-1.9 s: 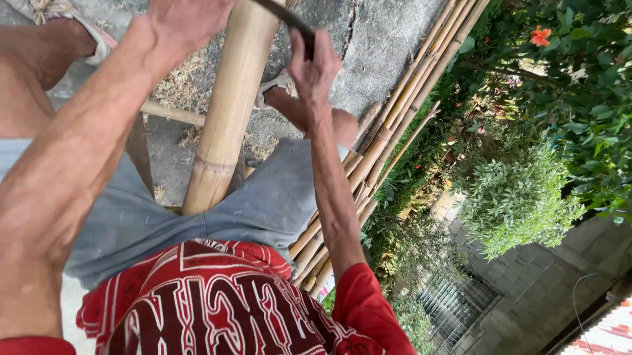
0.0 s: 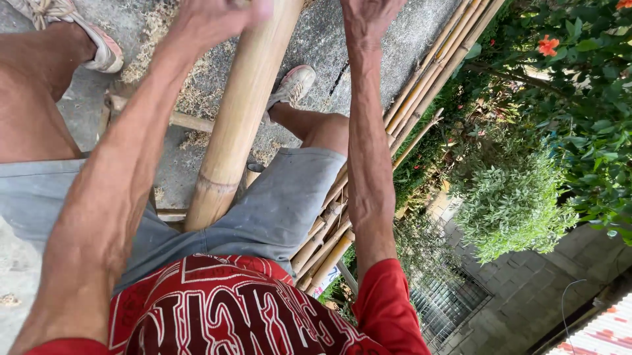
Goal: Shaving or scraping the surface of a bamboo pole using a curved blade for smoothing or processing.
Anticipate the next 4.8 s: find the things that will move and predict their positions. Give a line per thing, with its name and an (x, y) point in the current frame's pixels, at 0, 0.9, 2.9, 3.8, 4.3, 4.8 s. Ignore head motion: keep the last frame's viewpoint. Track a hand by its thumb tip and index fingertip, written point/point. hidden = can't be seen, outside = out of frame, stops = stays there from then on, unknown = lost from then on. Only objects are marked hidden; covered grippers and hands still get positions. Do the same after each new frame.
curved dark blade: hidden (236, 129) (294, 51) (265, 67) (276, 53) (288, 38)
left hand: (263, 43)/(262, 5) (197, 137)/(197, 115) unknown
right hand: outside (255, 134)/(265, 139) (313, 66)/(317, 72) (278, 75)/(290, 84) outside/(333, 9) (306, 52)/(312, 57)

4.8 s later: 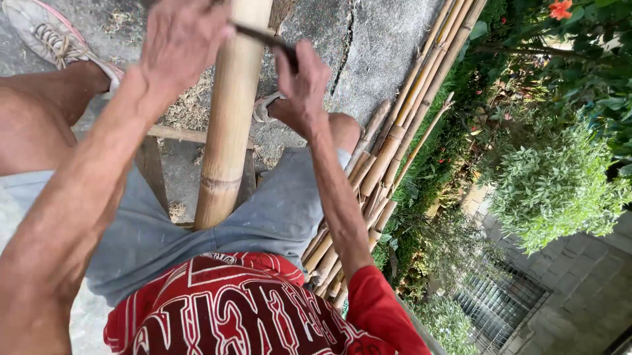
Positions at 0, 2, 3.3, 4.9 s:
curved dark blade: (260, 36) (243, 88) (209, 183) (270, 110)
right hand: (280, 48)/(287, 52) (247, 99)/(257, 102) (223, 183)/(235, 184) (280, 138)/(282, 136)

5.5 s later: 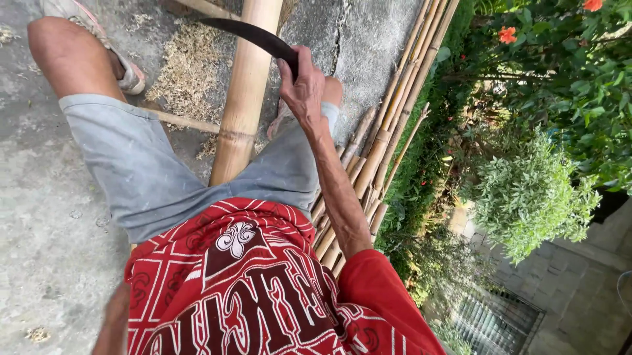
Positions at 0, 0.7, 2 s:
curved dark blade: (262, 38) outside outside
thick bamboo pole: (247, 87) (266, 30) (271, 17)
left hand: (131, 272)/(127, 276) (269, 116)/(235, 78) (272, 93)/(240, 69)
right hand: (282, 62)/(292, 54) outside outside

